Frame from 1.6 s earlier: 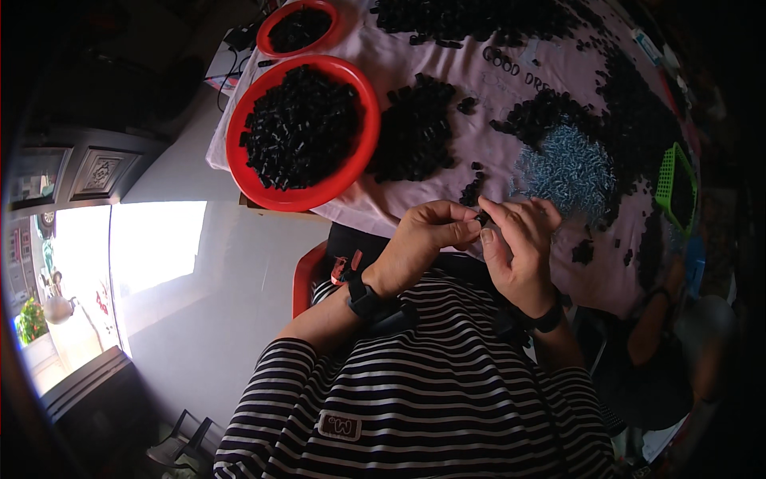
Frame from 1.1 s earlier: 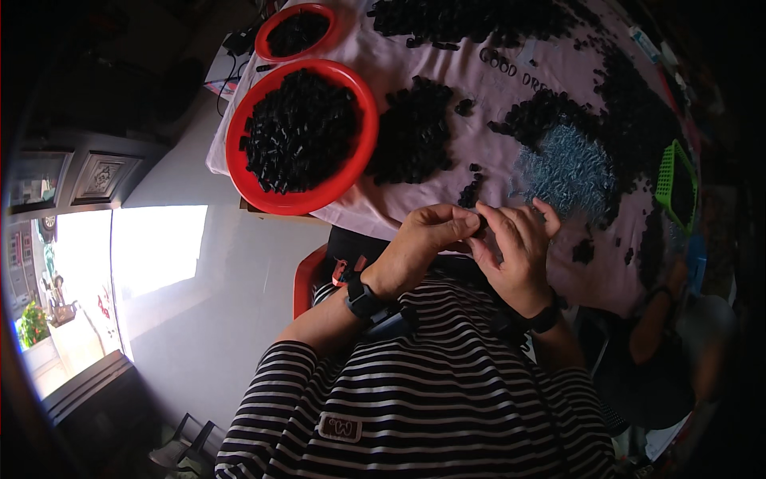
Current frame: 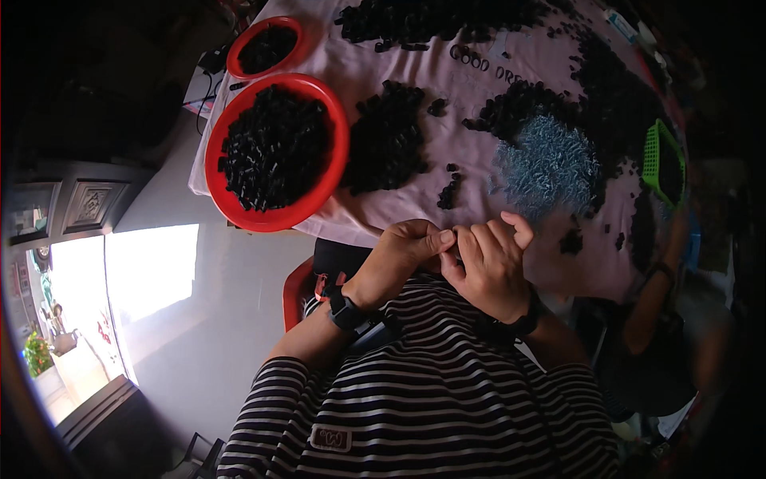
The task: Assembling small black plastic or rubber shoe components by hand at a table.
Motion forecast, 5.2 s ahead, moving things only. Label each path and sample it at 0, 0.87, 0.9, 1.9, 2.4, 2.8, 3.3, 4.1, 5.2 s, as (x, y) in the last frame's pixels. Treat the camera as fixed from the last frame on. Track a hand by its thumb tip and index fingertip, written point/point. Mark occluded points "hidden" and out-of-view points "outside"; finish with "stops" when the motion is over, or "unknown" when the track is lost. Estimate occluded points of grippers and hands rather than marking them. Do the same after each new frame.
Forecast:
small black plastic sleeve: hidden (444, 231) (442, 229) (438, 241) (434, 225) (405, 200) (395, 193) hidden hidden
left hand: (451, 233)/(451, 248) (437, 229)/(443, 237) (436, 228)/(442, 235) (427, 228)/(441, 239) (422, 221)/(440, 219) (382, 191)/(415, 197) (370, 187)/(402, 184) (385, 168)/(379, 152) (419, 226)/(419, 211)
right hand: (451, 249)/(458, 231) (482, 226)/(489, 213) (491, 221)/(496, 210) (522, 196)/(522, 175) (517, 183)/(521, 180) (518, 183)/(527, 183) (521, 178)/(519, 171) (518, 183)/(520, 177) (459, 204)/(454, 195)

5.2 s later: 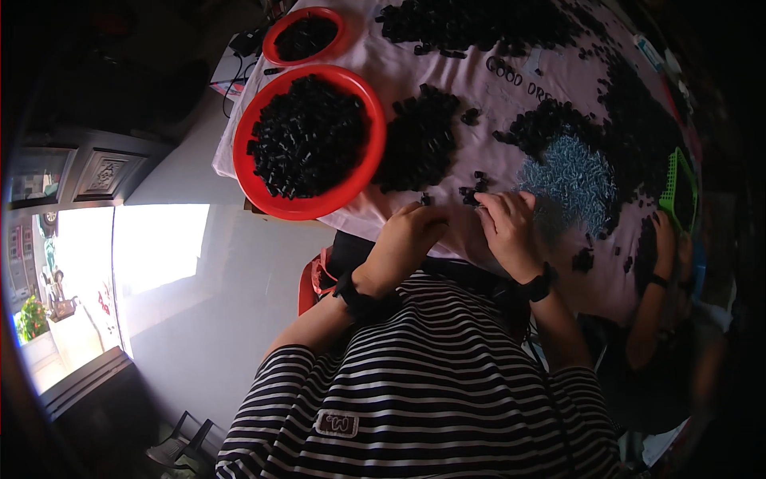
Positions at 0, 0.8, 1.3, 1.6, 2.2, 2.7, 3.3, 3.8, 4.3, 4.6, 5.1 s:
small black plastic sleeve: hidden (470, 233) (465, 242) (465, 240) (457, 237) (468, 253) (465, 237) (463, 234) (467, 233) (461, 231) (452, 229)
left hand: (441, 229)/(442, 215) (467, 240)/(473, 235) (463, 243)/(471, 239) (461, 243)/(469, 242) (454, 239)/(463, 237) (463, 256)/(472, 250) (457, 241)/(470, 237) (459, 241)/(466, 233) (457, 234)/(464, 236) (457, 236)/(462, 241) (455, 241)/(456, 257)
right hand: (481, 212)/(478, 204) (477, 234)/(481, 227) (473, 247)/(469, 236) (470, 243)/(472, 235) (469, 240)/(463, 232) (468, 195)/(465, 184) (478, 230)/(472, 215) (470, 233)/(466, 218) (464, 252)/(467, 218) (461, 253)/(462, 224) (456, 257)/(463, 244)

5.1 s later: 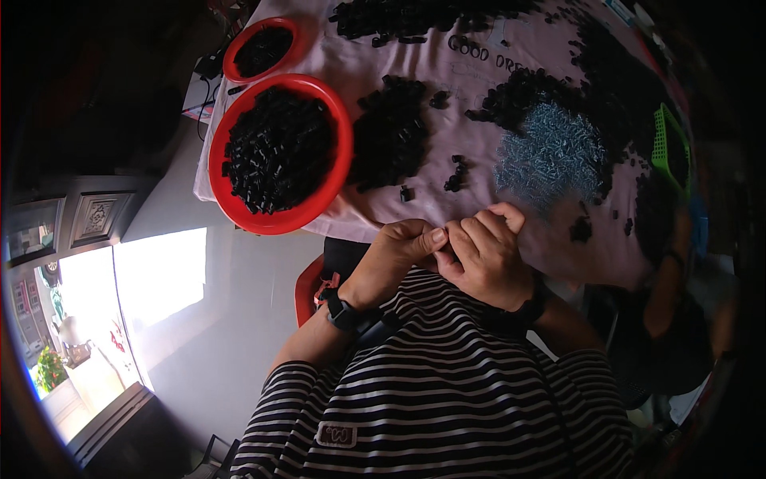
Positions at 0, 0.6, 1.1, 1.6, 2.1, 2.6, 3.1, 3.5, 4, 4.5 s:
small black plastic sleeve: (406, 193) (406, 193) (406, 193) (405, 190) (444, 210) (433, 219) (445, 228) (445, 231) (443, 237) (451, 243)
left hand: (441, 230)/(446, 247) (417, 213)/(434, 211) (412, 213)/(417, 209) (409, 200)/(394, 192) (438, 218)/(434, 212) (429, 228)/(426, 223) (440, 233)/(439, 233) (437, 232)/(440, 231) (433, 238)/(437, 234) (440, 245)/(444, 239)
right hand: (445, 246)/(449, 232) (511, 198)/(519, 195) (517, 192)/(523, 187) (503, 191)/(503, 183) (474, 201)/(471, 193) (433, 189)/(430, 186) (562, 221)/(566, 222) (559, 226)/(568, 213) (519, 200)/(527, 180) (533, 193)/(534, 181)

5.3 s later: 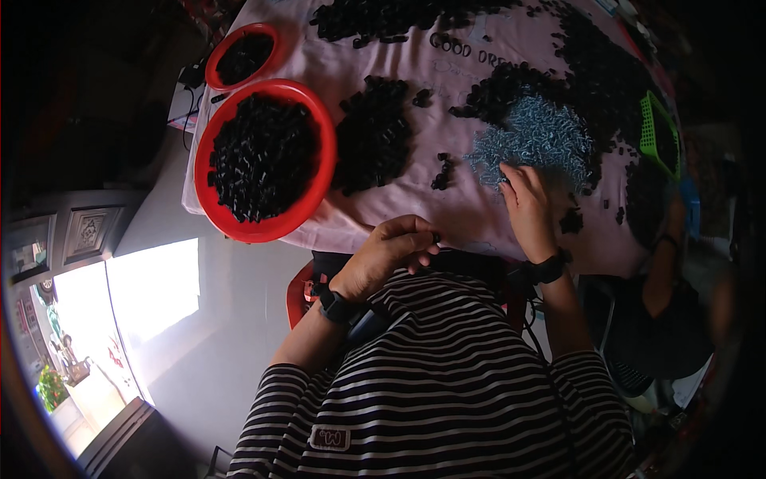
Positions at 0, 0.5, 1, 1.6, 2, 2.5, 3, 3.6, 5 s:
small black plastic sleeve: (436, 237) (436, 237) (439, 234) (451, 228) (448, 224) (440, 232) (432, 214) (438, 216) hidden
small black cap: hidden hidden hidden hidden hidden hidden (452, 195) (442, 210) hidden
left hand: (428, 236)/(440, 234) (428, 237)/(441, 232) (431, 237)/(442, 230) (446, 233)/(455, 221) (444, 230)/(450, 219) (436, 240)/(442, 229) (427, 222)/(435, 212) (435, 223)/(439, 211) (437, 233)/(440, 246)
right hand: (506, 183)/(505, 166) (502, 202)/(503, 190) (493, 200)/(494, 191) (461, 220)/(460, 212) (458, 227)/(450, 210) (440, 188)/(434, 176) (455, 199)/(451, 184) (450, 210)/(441, 199) (442, 243)/(445, 232)

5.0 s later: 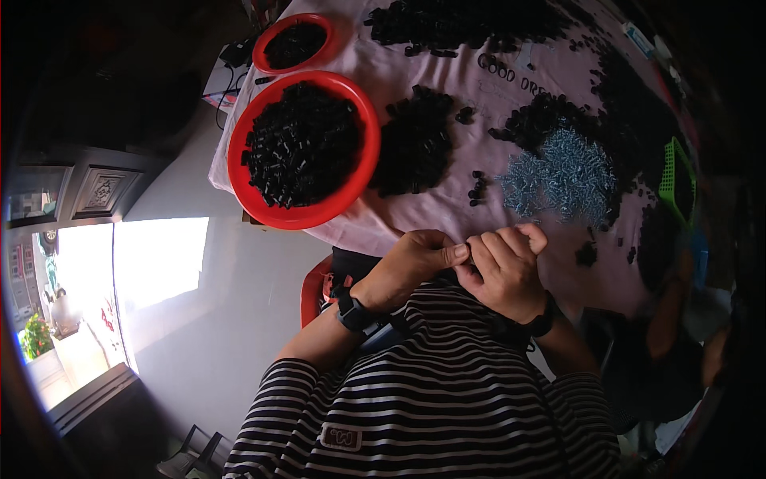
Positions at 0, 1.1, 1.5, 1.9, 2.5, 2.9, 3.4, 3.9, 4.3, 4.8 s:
left hand: (466, 246)/(465, 259) (463, 240)/(469, 245) (440, 211)/(459, 221) (438, 215)/(450, 245) (340, 137)/(320, 107) (471, 134)/(476, 109) (459, 155)/(464, 148) (456, 215)/(459, 198) (469, 229)/(480, 216) (474, 228)/(481, 223)
right hand: (467, 257)/(473, 246) (524, 230)/(518, 221) (515, 216)/(515, 205) (509, 215)/(506, 205) (516, 214)/(514, 204) (514, 212)/(514, 201) (516, 213)/(516, 201) (498, 203)/(492, 194) (500, 213)/(499, 200) (493, 225)/(492, 212)

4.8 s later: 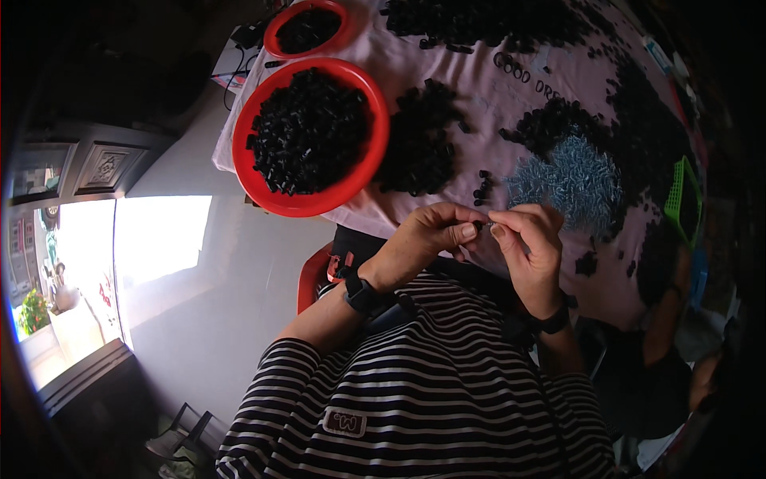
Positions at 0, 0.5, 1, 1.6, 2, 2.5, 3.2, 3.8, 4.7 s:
small black cap: hidden hidden hidden (492, 208) (501, 221) (489, 221) hidden hidden hidden
left hand: (475, 229)/(483, 224) (475, 230)/(478, 227) (468, 237)/(473, 232) (466, 235)/(471, 233) (466, 224)/(479, 225) (475, 234)/(477, 228) (473, 230)/(480, 229) (474, 237)/(474, 239) (466, 237)/(468, 237)
right hand: (495, 227)/(495, 215) (482, 237)/(478, 213) (486, 222)/(485, 203) (490, 216)/(492, 202) (501, 226)/(501, 211) (490, 223)/(491, 211) (480, 243)/(483, 210) (477, 250)/(482, 222) (519, 190)/(527, 188)

